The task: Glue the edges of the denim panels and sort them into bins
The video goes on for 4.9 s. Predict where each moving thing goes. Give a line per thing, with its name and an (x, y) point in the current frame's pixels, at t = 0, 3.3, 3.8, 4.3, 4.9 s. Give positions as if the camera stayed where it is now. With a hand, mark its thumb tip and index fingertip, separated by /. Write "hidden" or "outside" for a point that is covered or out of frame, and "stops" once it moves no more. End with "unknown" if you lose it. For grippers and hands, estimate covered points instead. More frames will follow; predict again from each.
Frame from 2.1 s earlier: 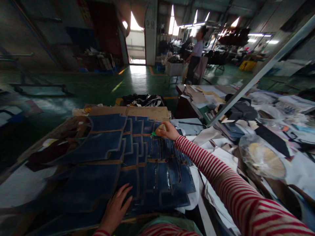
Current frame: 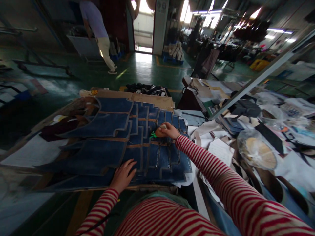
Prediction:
amber glue bottle with green nozzle: (160, 132) (157, 160) (158, 149) (158, 146) (157, 139)
right hand: (161, 130)/(161, 126) (159, 165)/(158, 153) (160, 156)/(159, 145) (160, 150)/(159, 140) (158, 142)/(157, 133)

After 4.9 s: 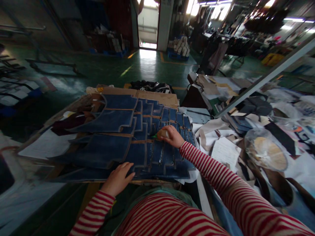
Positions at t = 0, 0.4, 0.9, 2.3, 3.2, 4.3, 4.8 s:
amber glue bottle with green nozzle: (161, 135) (162, 128) hidden (159, 120) (158, 112) (159, 100) (159, 101)
left hand: (133, 173)/(133, 164) (133, 172)/(134, 165) (132, 172)/(134, 164) (132, 164)/(132, 164) stops
right hand: (162, 138)/(161, 129) (162, 131)/(163, 123) unknown

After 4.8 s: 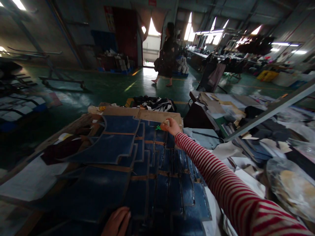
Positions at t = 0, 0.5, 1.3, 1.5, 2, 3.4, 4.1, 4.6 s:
amber glue bottle with green nozzle: (164, 126) (163, 127) (164, 134) (163, 135) (163, 148) (162, 149) (161, 158) (161, 167)
right hand: (164, 125)/(166, 120) (162, 125)/(165, 121) (163, 131)/(165, 128) (163, 134)/(165, 129) (163, 148)/(163, 140) (162, 151)/(163, 143) (161, 158)/(162, 150) (163, 167)/(163, 158)

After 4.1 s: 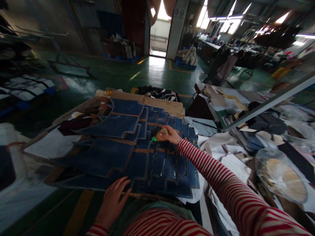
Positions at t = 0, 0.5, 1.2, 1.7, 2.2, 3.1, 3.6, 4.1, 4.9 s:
amber glue bottle with green nozzle: (160, 135) (160, 141) (160, 147) (160, 160) (160, 168) (158, 170) (157, 164) (158, 152) (158, 136)
right hand: (160, 135)/(162, 129) (161, 140)/(162, 135) (161, 149)/(162, 140) (161, 163)/(160, 152) (161, 169)/(161, 159) (160, 173)/(159, 161) (158, 169)/(157, 157) (159, 157)/(158, 147) (157, 139)/(159, 131)

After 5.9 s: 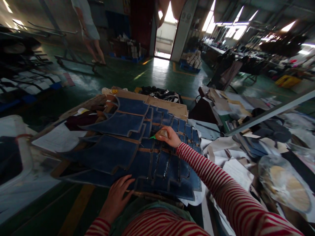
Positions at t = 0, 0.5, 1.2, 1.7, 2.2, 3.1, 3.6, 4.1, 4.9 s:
amber glue bottle with green nozzle: (160, 135) (161, 128) (162, 124) (161, 119) (161, 115) (160, 106) (160, 109) (160, 112) (160, 116)
right hand: (160, 137)/(162, 129) (160, 131)/(162, 124) (161, 126)/(163, 119) (161, 120)/(163, 115) (160, 116)/(163, 111) (159, 106)/(162, 101) (159, 108)/(162, 105) unknown

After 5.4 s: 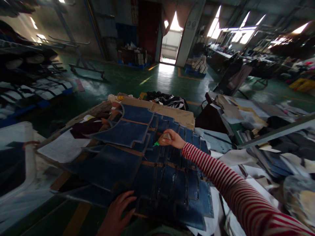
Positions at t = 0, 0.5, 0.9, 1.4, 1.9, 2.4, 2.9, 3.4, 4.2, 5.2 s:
amber glue bottle with green nozzle: (163, 140) (165, 142) (167, 132) (166, 145) (158, 137) (156, 138) (155, 146) (154, 151) (149, 164) (139, 186)
left hand: (133, 209)/(136, 199) (134, 211)/(137, 200) (134, 213)/(137, 201) (116, 201)/(121, 191) (104, 198)/(112, 187) stops
right hand: (164, 139)/(164, 132) (166, 144)/(165, 136) (167, 135)/(168, 127) (167, 145)/(169, 139) (157, 138)/(162, 131) (156, 138)/(161, 132) (154, 145)/(159, 140) (154, 151)/(159, 145) (150, 165)/(154, 155) (139, 189)/(143, 175)

